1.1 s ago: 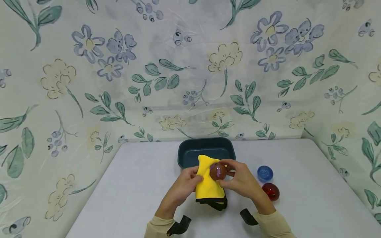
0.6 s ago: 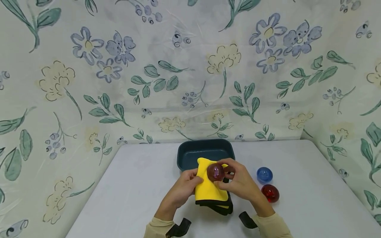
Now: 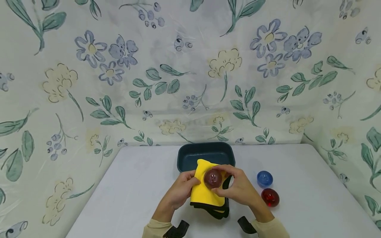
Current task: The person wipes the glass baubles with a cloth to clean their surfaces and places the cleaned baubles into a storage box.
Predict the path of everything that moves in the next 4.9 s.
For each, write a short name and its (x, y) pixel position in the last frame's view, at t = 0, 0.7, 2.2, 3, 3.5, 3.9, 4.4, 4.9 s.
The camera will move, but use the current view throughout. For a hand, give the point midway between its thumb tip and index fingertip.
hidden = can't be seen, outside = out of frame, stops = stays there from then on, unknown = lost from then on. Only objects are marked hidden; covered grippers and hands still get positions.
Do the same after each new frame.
yellow cloth with black trim: (207, 190) (202, 182) (209, 186) (203, 179) (204, 179) (206, 182) (210, 186) (206, 185)

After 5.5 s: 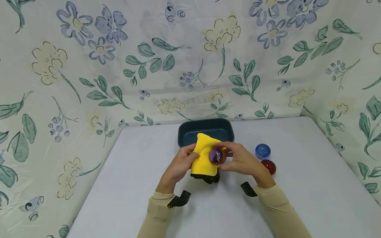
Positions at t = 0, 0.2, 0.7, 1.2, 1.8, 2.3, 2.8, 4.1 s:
yellow cloth with black trim: (204, 158) (204, 158) (205, 158) (209, 163) (206, 162) (204, 157) (203, 156) (211, 164)

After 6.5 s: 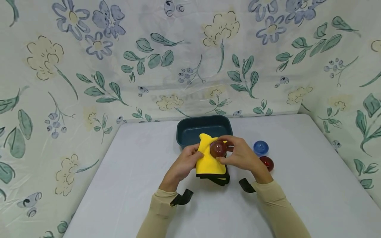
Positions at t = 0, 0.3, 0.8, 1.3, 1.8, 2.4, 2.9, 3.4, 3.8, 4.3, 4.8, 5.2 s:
yellow cloth with black trim: (210, 162) (210, 163) (208, 161) (205, 160) (209, 162) (204, 154) (202, 153) (201, 154) (204, 159) (205, 159) (204, 156) (202, 155)
left hand: (197, 149) (197, 149) (196, 148) (194, 147) (196, 147) (191, 144) (189, 142) (191, 144) (194, 147) (193, 148) (191, 146) (190, 144)
right hand: (207, 150) (205, 150) (207, 151) (203, 154) (204, 149) (207, 151) (205, 155) (201, 156) (202, 152) (204, 148) stops

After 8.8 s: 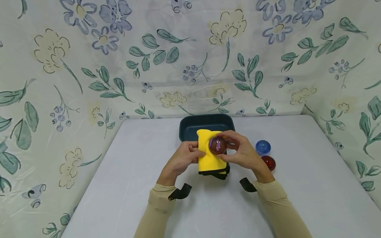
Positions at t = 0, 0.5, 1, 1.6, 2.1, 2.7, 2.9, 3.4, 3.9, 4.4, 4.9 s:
yellow cloth with black trim: (210, 157) (209, 157) (210, 158) (214, 165) (214, 167) (212, 170) (210, 171) (210, 177) stops
purple glass bauble: (218, 145) (218, 151) (218, 149) (212, 138) (201, 123) (191, 117) (190, 117) (188, 123) (188, 128) (190, 131) (189, 132)
left hand: (198, 148) (197, 148) (198, 149) (200, 154) (195, 158) (192, 166) (190, 169) (187, 174) stops
right hand: (208, 146) (208, 150) (208, 148) (207, 138) (198, 124) (187, 117) (186, 117) (182, 122) (182, 128) (182, 131) (182, 132)

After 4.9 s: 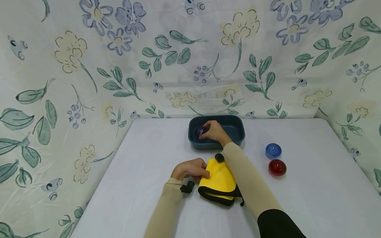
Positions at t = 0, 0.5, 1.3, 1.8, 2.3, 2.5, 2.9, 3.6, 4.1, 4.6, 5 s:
yellow cloth with black trim: (219, 180) (219, 180) (221, 179) (221, 179) (222, 179) (222, 179) (221, 178) (222, 179) (223, 177) (218, 170) (205, 158)
purple glass bauble: (200, 132) (201, 132) (229, 128) stops
blue glass bauble: (273, 151) (273, 151) (273, 151) (273, 151) (273, 151) (273, 151) (273, 151) (272, 152) (272, 145) (262, 140) (249, 138)
left hand: (197, 176) (198, 176) (197, 176) (198, 176) (197, 175) (196, 175) (195, 174) (197, 175) (203, 172) (199, 161) (190, 150)
right hand: (192, 132) (191, 130) (213, 117) (252, 122) (264, 140) (264, 143) (263, 148) (262, 149) (262, 143) (254, 136) (241, 135)

